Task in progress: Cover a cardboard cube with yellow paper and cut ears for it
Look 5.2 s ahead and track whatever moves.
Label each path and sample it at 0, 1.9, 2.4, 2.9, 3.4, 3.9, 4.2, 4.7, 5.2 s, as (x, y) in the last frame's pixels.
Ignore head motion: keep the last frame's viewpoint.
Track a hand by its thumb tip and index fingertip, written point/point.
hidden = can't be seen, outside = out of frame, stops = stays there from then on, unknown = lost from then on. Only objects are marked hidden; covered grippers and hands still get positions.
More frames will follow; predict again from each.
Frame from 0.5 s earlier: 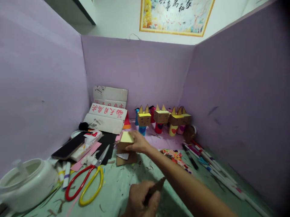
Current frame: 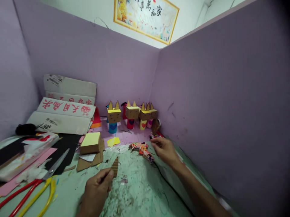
triangular cardboard ear: (115, 168) hidden (103, 157) (93, 154) (90, 155) (87, 149) (85, 145) (117, 173) (120, 174)
white marker with purple tip: hidden hidden (119, 186) (102, 192) (98, 195) (109, 206) (118, 178) (130, 155) (134, 153)
white marker cap: hidden hidden (105, 174) hidden hidden hidden hidden (89, 174) (89, 174)

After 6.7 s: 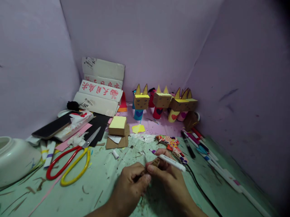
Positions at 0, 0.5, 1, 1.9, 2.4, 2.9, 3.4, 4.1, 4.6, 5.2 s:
triangular cardboard ear: (154, 164) (153, 163) (144, 160) (145, 159) (145, 160) (145, 161) (145, 161) (146, 160) (145, 164) (145, 162)
white marker with purple tip: (170, 162) (168, 160) (179, 161) (168, 170) (169, 169) (169, 171) (166, 173) (169, 169) (173, 166) (178, 165)
left hand: (151, 175)/(147, 191) (151, 174)/(148, 185) (146, 167)/(147, 172) (147, 169)/(147, 176) (148, 169)/(148, 174) (148, 170)/(150, 173) (148, 170)/(150, 172) (147, 168)/(149, 173) (146, 170)/(150, 166) (146, 169)/(148, 162)
right hand: (149, 166)/(155, 155) (148, 163)/(153, 155) (168, 153)/(164, 157) (153, 164)/(153, 166) (154, 165)/(154, 166) (153, 166)/(153, 169) (151, 168)/(150, 171) (155, 163)/(155, 166) (159, 160)/(158, 161) (162, 158)/(162, 159)

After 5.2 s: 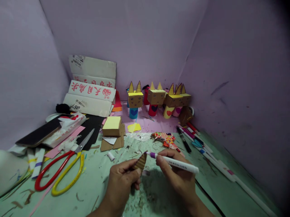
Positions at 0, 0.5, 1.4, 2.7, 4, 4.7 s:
white marker with purple tip: (174, 162) (175, 164) (175, 163) (181, 157) (176, 160) (175, 162)
right hand: (158, 157)/(158, 158) (159, 156)/(159, 158) (159, 156)/(160, 158) (166, 150)/(166, 151) (160, 154)/(161, 156) (160, 156)/(160, 160)

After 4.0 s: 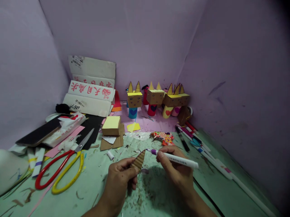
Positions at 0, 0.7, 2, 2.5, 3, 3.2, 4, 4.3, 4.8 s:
white marker with purple tip: (174, 159) (173, 160) (170, 163) (170, 165) (168, 165) (167, 166) (170, 166) (167, 167) (168, 168)
left hand: (140, 167)/(142, 161) (140, 168)/(142, 162) (139, 167)/(142, 161) (140, 167)/(142, 162) (139, 167)/(141, 164) (141, 167)/(141, 167) (139, 166)/(136, 169) stops
right hand: (159, 152)/(159, 154) (158, 155)/(158, 158) (156, 158)/(157, 164) (155, 159)/(156, 166) (153, 161)/(155, 167) (153, 161)/(153, 168) (155, 161)/(155, 165) (152, 162)/(152, 167) (153, 164)/(154, 171)

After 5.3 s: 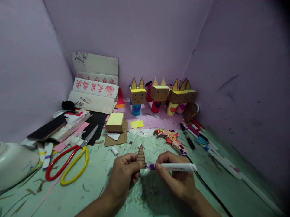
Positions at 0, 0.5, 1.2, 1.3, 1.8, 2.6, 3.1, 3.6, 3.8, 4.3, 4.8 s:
triangular cardboard ear: (141, 157) (141, 157) (141, 157) (141, 158) (144, 160) (143, 160) (145, 163) (145, 162) (145, 163) (146, 165) (146, 165)
white marker with purple tip: (172, 167) (174, 166) (173, 168) (175, 165) (176, 164) (175, 166) (177, 163) (177, 163) (177, 164) (180, 160) (180, 161)
left hand: (144, 162)/(142, 165) (144, 161)/(142, 165) (144, 162)/(141, 165) (144, 162)/(142, 166) (146, 166)/(144, 169) (145, 165)/(144, 168) (146, 169)/(145, 170) (146, 168)/(146, 171) (146, 169)/(146, 171) stops
right hand: (157, 163)/(158, 170) (158, 162)/(160, 170) (158, 166)/(161, 174) (161, 163)/(162, 170) (160, 160)/(161, 166) (160, 161)/(161, 168) (161, 158)/(162, 165) (161, 159)/(162, 166) (161, 160)/(163, 166) (163, 153)/(163, 158) (163, 155)/(164, 161)

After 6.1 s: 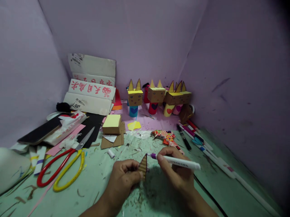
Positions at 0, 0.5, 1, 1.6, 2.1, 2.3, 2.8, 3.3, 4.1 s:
triangular cardboard ear: (143, 166) (143, 166) (142, 166) (146, 163) (142, 157) stops
white marker with purple tip: (174, 161) (178, 160) (180, 156) (163, 156) (178, 151) (182, 156) (163, 168) (161, 169) (166, 161)
left hand: (144, 173)/(144, 176) (144, 173)/(144, 175) (143, 173)/(143, 174) (147, 170)/(145, 173) (143, 164)/(139, 167) (142, 163)/(139, 167) (142, 166)/(143, 164) (144, 165)/(147, 163) (144, 166)/(143, 167)
right hand: (160, 154)/(160, 159) (161, 153)/(162, 157) (164, 147)/(160, 144) (149, 159)/(152, 147) (164, 144)/(164, 136) (168, 152)/(164, 145) (148, 165)/(146, 163) (147, 167)/(142, 166) (152, 160)/(150, 160)

